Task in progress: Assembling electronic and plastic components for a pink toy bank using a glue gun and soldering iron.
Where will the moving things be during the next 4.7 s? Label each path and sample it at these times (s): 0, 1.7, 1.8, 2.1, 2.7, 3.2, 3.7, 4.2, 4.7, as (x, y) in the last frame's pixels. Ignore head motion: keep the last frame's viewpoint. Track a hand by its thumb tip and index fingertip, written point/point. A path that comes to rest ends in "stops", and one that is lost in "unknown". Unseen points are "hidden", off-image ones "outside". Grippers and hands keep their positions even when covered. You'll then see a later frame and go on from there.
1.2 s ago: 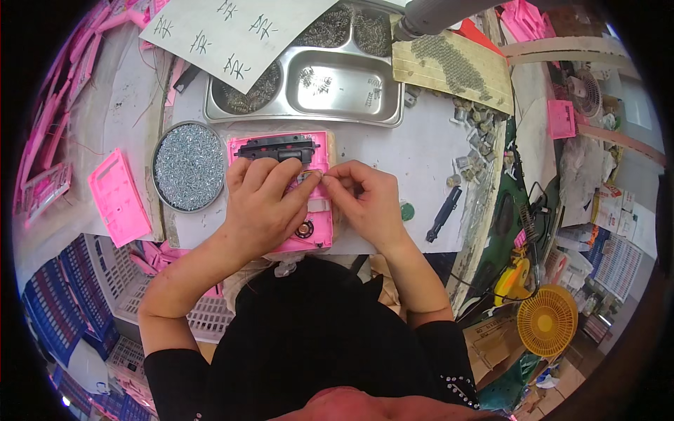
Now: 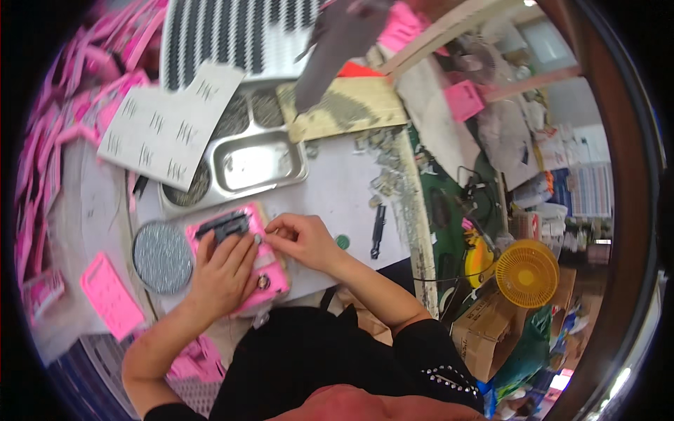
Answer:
pink plastic back cover: hidden (350, 167) (328, 165) (201, 187) (245, 211) (283, 220) (292, 214) (289, 213) (286, 218)
left hand: (253, 276)/(252, 245) (251, 280)/(243, 251) (255, 281)/(246, 247) (177, 239)/(180, 207) (214, 237)/(189, 202) (248, 279)/(241, 257) (259, 297)/(254, 273) (262, 302)/(254, 278) (257, 302)/(245, 274)
right hand: (273, 233)/(275, 228) (378, 232)/(369, 202) (359, 239)/(352, 207) (281, 227)/(275, 168) (288, 228)/(285, 190) (320, 224)/(303, 204) (330, 216)/(306, 202) (325, 216)/(302, 201) (321, 218)/(301, 202)

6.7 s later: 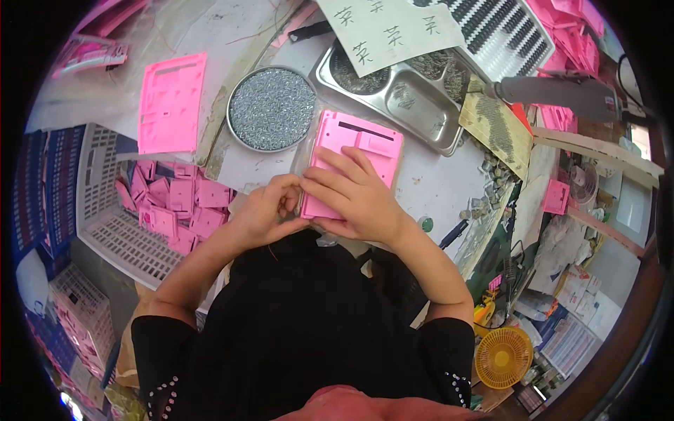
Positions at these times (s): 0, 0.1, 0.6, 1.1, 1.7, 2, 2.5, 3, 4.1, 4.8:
gray electric screwdriver: (556, 96) (556, 96) (556, 96) (556, 96) (527, 137) (566, 90) stops
left hand: (306, 223)/(301, 178) (305, 223)/(294, 194) (300, 227)/(295, 195) (277, 111)/(276, 106) (279, 97)/(269, 96) (274, 101)/(264, 100) (252, 115)/(245, 114) (322, 132)/(309, 130) (387, 128)/(379, 123) (384, 130)/(377, 122)
right hand: (320, 216)/(311, 185) (321, 218)/(310, 195) (320, 216)/(307, 195) (555, 123)/(580, 123) (481, 120)/(504, 99) (306, 108)/(303, 98) (275, 86)/(280, 83) (393, 155)/(397, 157) (382, 177)/(383, 170) (367, 206)/(375, 201)

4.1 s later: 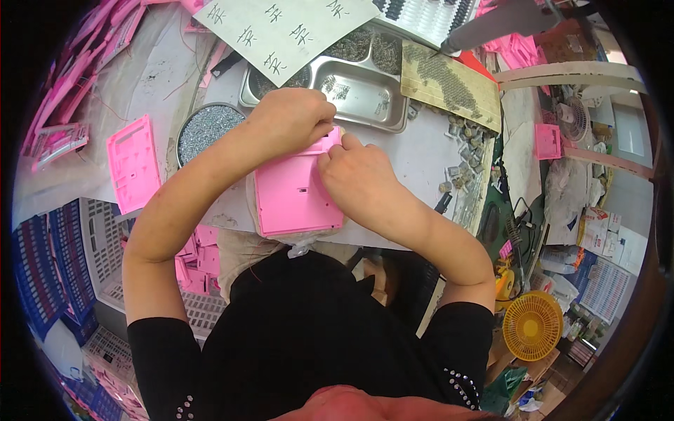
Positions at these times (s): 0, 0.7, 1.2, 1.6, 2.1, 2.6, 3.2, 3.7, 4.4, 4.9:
gray electric screwdriver: (499, 22) (499, 22) (499, 22) (499, 22) (499, 22) (457, 33) (363, 148) (350, 104) (408, 126) (439, 239)
left hand: (326, 125)/(319, 123) (324, 129)/(314, 123) (323, 130)/(316, 123) (328, 130)/(316, 122) (221, 142)/(214, 134) (221, 135)/(213, 134) (279, 189)/(279, 172) (280, 153)/(274, 142) (199, 126)/(194, 127) (304, 210)/(303, 203)
right hand: (336, 176)/(336, 168) (330, 208)/(333, 201) (348, 204)/(345, 191) (362, 200)/(361, 191) (503, 74)/(517, 59) (415, 36)/(405, 8) (288, 178)/(305, 135) (279, 138)/(301, 104) (349, 146)/(374, 107) (353, 231)/(374, 206)

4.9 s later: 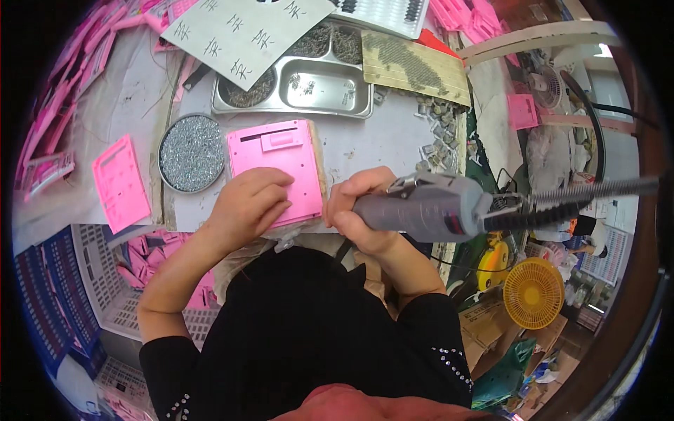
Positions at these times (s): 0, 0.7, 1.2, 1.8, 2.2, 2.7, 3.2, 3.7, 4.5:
gray electric screwdriver: (416, 208) (399, 244) (406, 186) (401, 117) (371, 94) (382, 107) (298, 92) (281, 90) (268, 95)
left hand: (283, 203)/(281, 196) (286, 191)/(281, 184) (288, 193)/(284, 184) (284, 192)/(283, 183) (288, 193)/(284, 186) (277, 185)/(273, 174) (214, 165)/(204, 153) (197, 148)/(192, 147) (244, 193)/(235, 183)
right hand: (331, 213)/(346, 186) (323, 228)/(343, 222) (313, 186)/(331, 176) (314, 133)/(323, 104) (292, 114)/(308, 98) (309, 161)/(304, 99) (229, 142)/(236, 99) (218, 125)/(224, 108) (213, 134)/(209, 105)

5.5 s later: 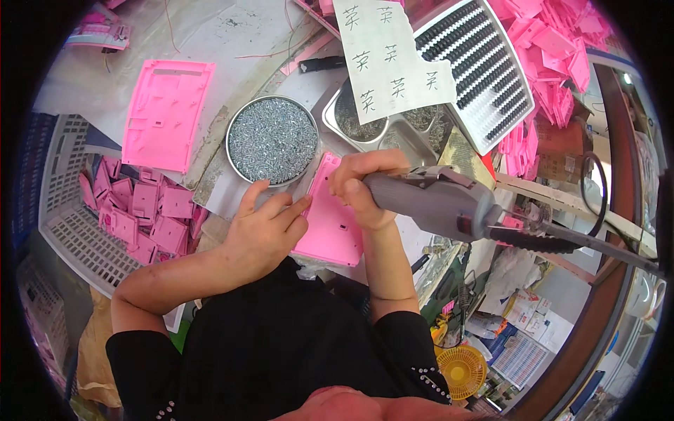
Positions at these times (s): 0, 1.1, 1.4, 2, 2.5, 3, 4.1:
gray electric screwdriver: (430, 203) (433, 189) (424, 189) (447, 263) (430, 271) (379, 282) (383, 298)
left hand: (291, 233)/(296, 222) (295, 208)/(292, 200) (300, 208)/(295, 199) (304, 217)/(306, 209) (287, 207)/(284, 204) (285, 222)/(283, 218) (280, 256)/(272, 249)
right hand: (338, 184)/(353, 164) (346, 162)/(359, 143) (336, 157)/(352, 149) (369, 266)/(385, 230) (345, 257)/(358, 228) (299, 247)/(308, 240) (304, 276)/(311, 262)

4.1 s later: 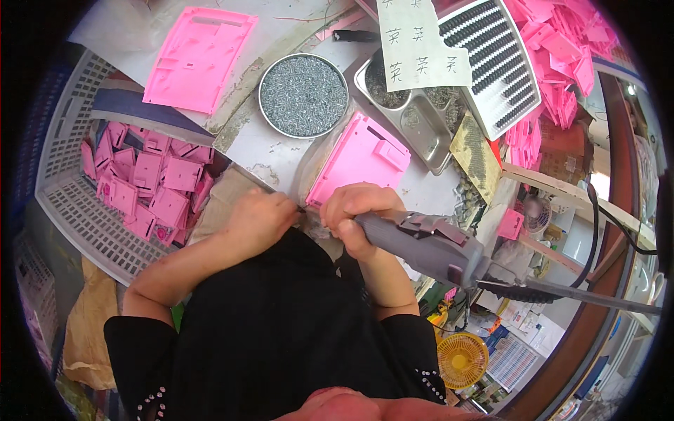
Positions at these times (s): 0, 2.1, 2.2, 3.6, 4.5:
gray electric screwdriver: (417, 245) (454, 251) (451, 251) (515, 199) (540, 180)
left hand: (294, 218)/(286, 211) (379, 177)/(404, 157) (379, 177)/(403, 158) (275, 19)/(257, 30) outside
right hand: (334, 221)/(345, 205) (396, 211)/(410, 195) (393, 210)/(408, 194) (481, 182)/(507, 171) (481, 205)/(479, 168)

